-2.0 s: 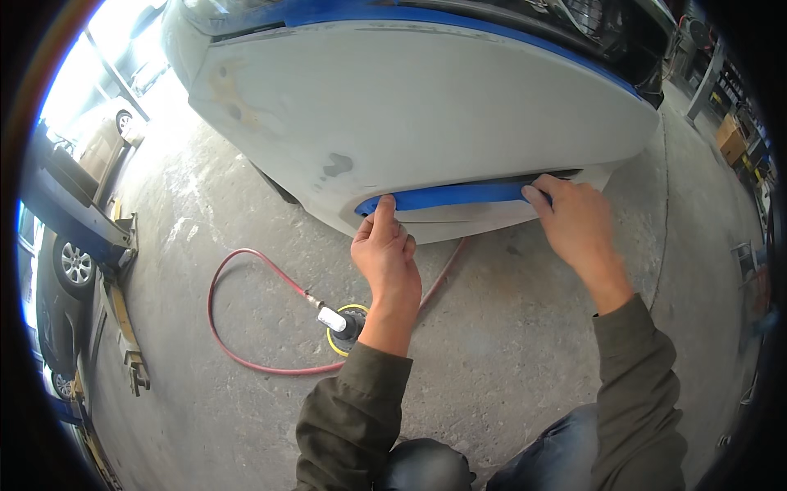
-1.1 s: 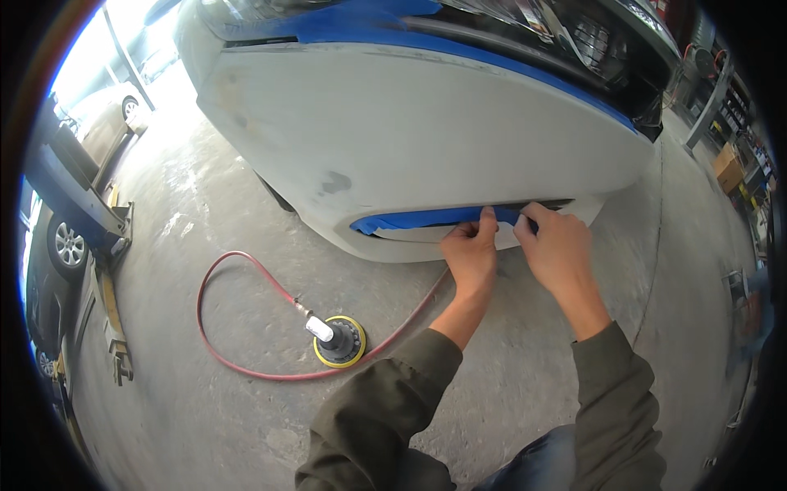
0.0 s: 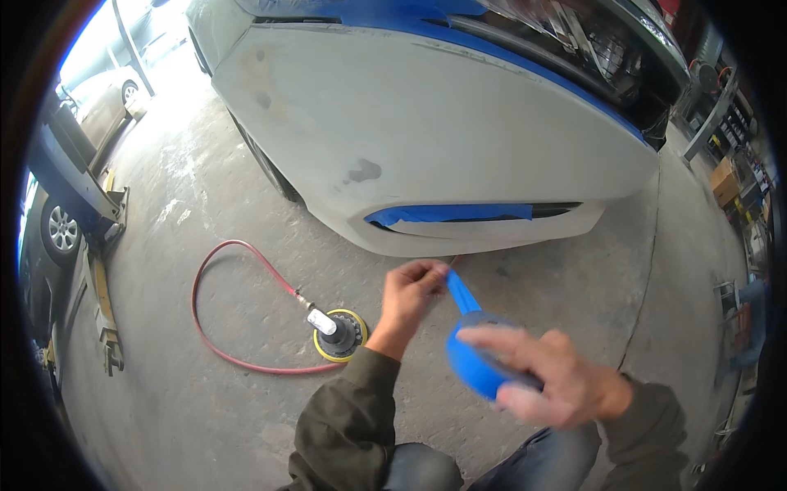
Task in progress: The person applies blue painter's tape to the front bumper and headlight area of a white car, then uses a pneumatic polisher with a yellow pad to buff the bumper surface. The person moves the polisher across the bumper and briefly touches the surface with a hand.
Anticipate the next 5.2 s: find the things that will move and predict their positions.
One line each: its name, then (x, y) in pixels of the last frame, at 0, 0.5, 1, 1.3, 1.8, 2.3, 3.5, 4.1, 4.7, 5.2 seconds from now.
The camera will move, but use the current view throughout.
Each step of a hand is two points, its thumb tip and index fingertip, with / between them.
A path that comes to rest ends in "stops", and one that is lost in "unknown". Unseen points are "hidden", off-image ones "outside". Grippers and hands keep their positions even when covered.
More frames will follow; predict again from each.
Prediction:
roll of blue painter's tape: (489, 360) (548, 208) hidden hidden hidden hidden (519, 229) (523, 225) stops
left hand: (443, 266)/(446, 267) (369, 229)/(377, 225) (368, 221)/(378, 214) (368, 218)/(376, 212) (373, 217)/(381, 233) (382, 213)/(379, 225) (397, 209)/(399, 227) (406, 208)/(409, 229) (474, 206)/(477, 231) (490, 204)/(497, 232)
right hand: (500, 385)/(471, 315) (495, 256)/(532, 262) (471, 215)/(503, 216) (470, 208)/(500, 211) (484, 188)/(512, 194) (484, 244)/(515, 251) (506, 229)/(513, 217) (527, 220)/(532, 225) (525, 216)/(531, 223) (527, 222)/(531, 224)

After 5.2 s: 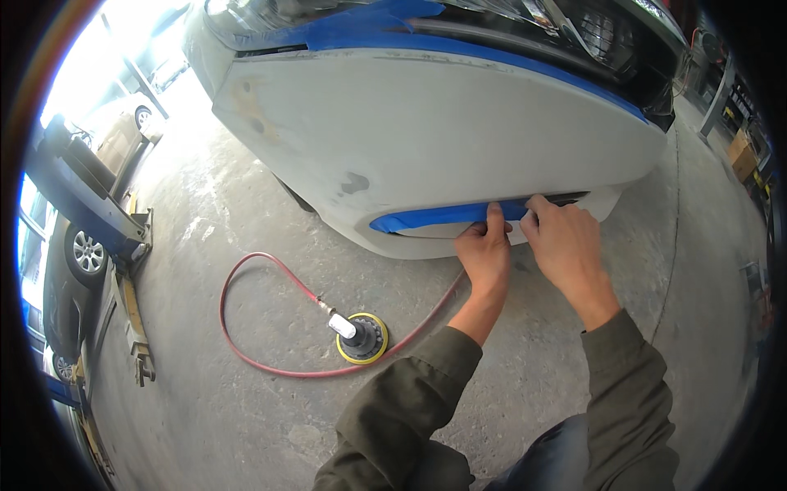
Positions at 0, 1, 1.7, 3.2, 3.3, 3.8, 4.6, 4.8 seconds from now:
roll of blue painter's tape: (531, 218) (535, 298) (521, 286) hidden hidden hidden hidden outside
pneumatic polisher with yellow pad: (359, 336) (359, 336) (359, 336) (359, 336) (359, 336) (362, 336) (374, 328) (389, 341)
red air hose: (225, 329) (225, 329) (225, 329) (225, 329) (225, 329) (240, 270) (211, 271) (227, 253)
left hand: (492, 199)/(503, 228) (390, 230)/(395, 249) (454, 269)/(446, 267) (263, 379)/(271, 366) (271, 366)/(280, 351) (336, 325)/(339, 318) (260, 370)/(279, 353) (272, 374)/(291, 361)
right hand: (530, 215)/(536, 216) (547, 267)/(532, 269) (519, 296)/(518, 260) (366, 448)/(387, 440) (351, 448)/(374, 442) (347, 346)/(372, 356) (390, 337)/(387, 326) (411, 348)/(407, 334)

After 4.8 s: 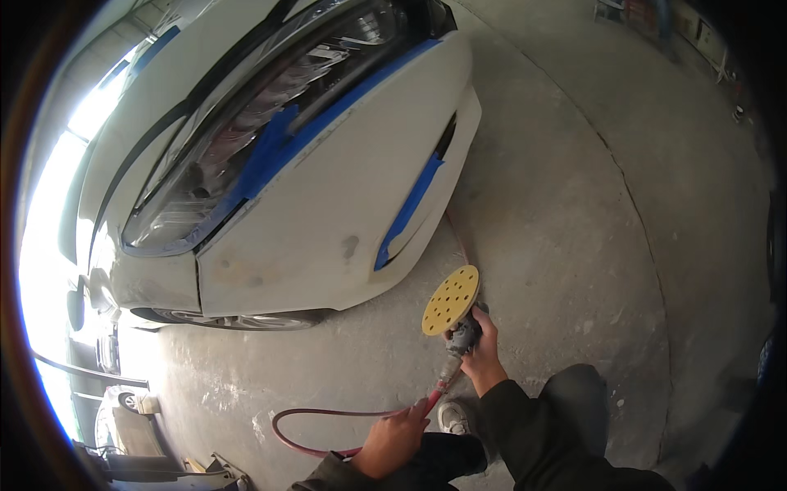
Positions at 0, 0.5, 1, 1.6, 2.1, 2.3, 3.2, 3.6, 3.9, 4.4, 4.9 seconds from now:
pneumatic polisher with yellow pad: (457, 314) (434, 329) (351, 317) (340, 299) (344, 285) (345, 279) (341, 289) (346, 291) (341, 288) (341, 291) (343, 302)
red air hose: (301, 411) (277, 418) (283, 431) (258, 447) (249, 449) (246, 445) (239, 450) (245, 466) (238, 472) (240, 478) (244, 487)
left hand: (428, 421)/(426, 400) (398, 421)/(393, 413) (324, 437)/(319, 427) (310, 430)/(301, 421) (309, 429)/(296, 415) (308, 427)/(296, 413) (306, 441)/(292, 428) (317, 457)/(298, 443) (318, 454)/(303, 442) (319, 462)/(302, 448) (321, 471)/(303, 456)
right hand: (473, 305)/(461, 302) (439, 321)/(445, 321) (354, 320)/(374, 315) (345, 301)/(367, 301) (356, 282)/(369, 289) (357, 274)/(370, 282) (345, 294)/(362, 298) (358, 289)/(368, 294) (356, 285)/(363, 292) (357, 286)/(363, 291) (356, 300)/(364, 305)

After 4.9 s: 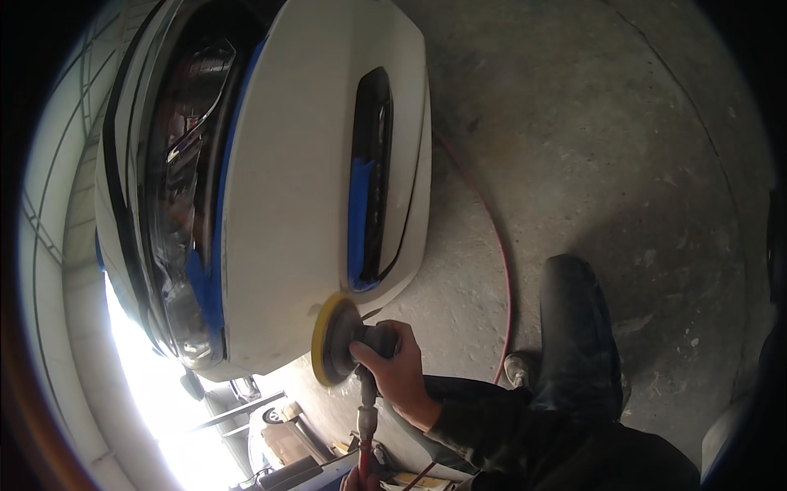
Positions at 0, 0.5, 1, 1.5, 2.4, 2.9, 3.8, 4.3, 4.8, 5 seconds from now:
pneumatic polisher with yellow pad: (348, 341) (336, 327) (333, 308) (362, 353) (353, 342) (350, 343) (359, 317) (334, 291) (306, 288) (257, 291)
red air hose: (365, 464) (350, 461) (345, 450) (376, 461) (364, 461) (364, 458) (435, 414) (456, 388) (532, 392) (523, 397)
left hand: (370, 473)/(357, 463) (356, 468)/(347, 460) (349, 465)/(342, 456) (375, 472)/(367, 467) (369, 465)/(364, 462) (368, 465)/(367, 463) (434, 436)/(433, 442) (452, 428)/(446, 432) (506, 432)/(503, 415) (501, 444)/(497, 422)
right hand: (351, 346)/(372, 331) (337, 333)/(363, 316) (334, 310)/(361, 298) (360, 355)/(387, 339) (349, 352)/(377, 334) (349, 352)/(375, 334) (369, 351)/(362, 314) (346, 311)/(331, 277) (332, 307)/(288, 274) (286, 308)/(236, 272)

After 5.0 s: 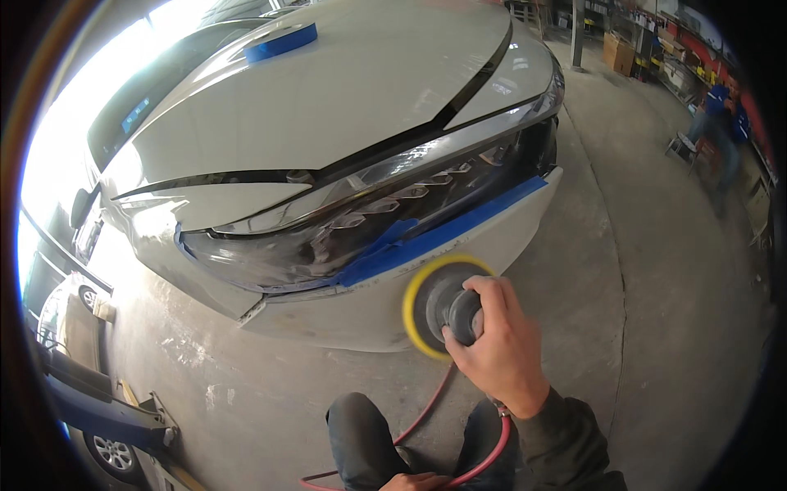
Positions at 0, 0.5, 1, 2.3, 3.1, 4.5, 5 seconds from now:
pneumatic polisher with yellow pad: (451, 308) (433, 323) (436, 311) (449, 298) (491, 285) (512, 269) (492, 275)
red air hose: (486, 463) (500, 473) (507, 465) (426, 399) (433, 394) (532, 455) (515, 457)
left hand: outside/(452, 477) outside/(461, 488) (503, 463)/(516, 444) (522, 423)/(518, 428) (570, 414)/(563, 410) (572, 404)/(564, 394) (553, 407)/(541, 400)
right hand: (453, 334)/(468, 290) (435, 340)/(444, 296) (442, 330)/(452, 286) (454, 321)/(467, 278) (496, 298)/(509, 256) (513, 279)/(530, 241) (493, 288)/(509, 249)

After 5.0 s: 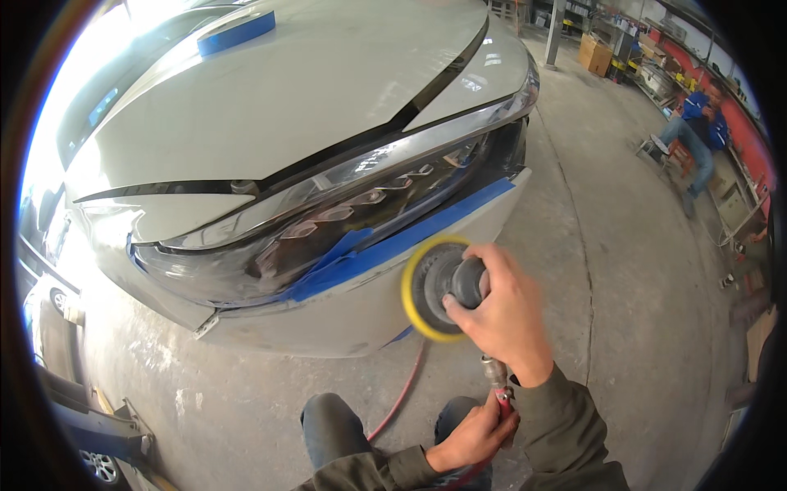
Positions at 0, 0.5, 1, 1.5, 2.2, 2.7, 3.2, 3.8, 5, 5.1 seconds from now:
pneumatic polisher with yellow pad: (450, 286) (414, 310) (382, 327) (355, 331) (385, 317) (405, 306) (429, 286) (419, 308) (445, 287) (453, 284)
red air hose: (482, 464) (390, 406) (380, 415) (373, 427) (399, 474) (395, 472) (381, 469) (391, 423) (400, 400) (399, 401)
left hand: (518, 414)/(506, 407) (506, 435)/(500, 421) (489, 446)/(489, 417) (469, 441)/(460, 419) (431, 414)/(422, 404) (433, 402)/(421, 397) (427, 396)/(413, 394) (442, 412)/(429, 404) (497, 415)/(484, 405) (500, 416)/(487, 406)
right hand: (452, 300)/(468, 258) (417, 328)/(425, 285) (389, 351)/(388, 308) (361, 364)/(361, 322) (383, 337)/(399, 309) (400, 323)/(422, 295) (417, 307)/(445, 283) (417, 324)/(441, 299) (438, 308)/(452, 273) (446, 304)/(461, 270)

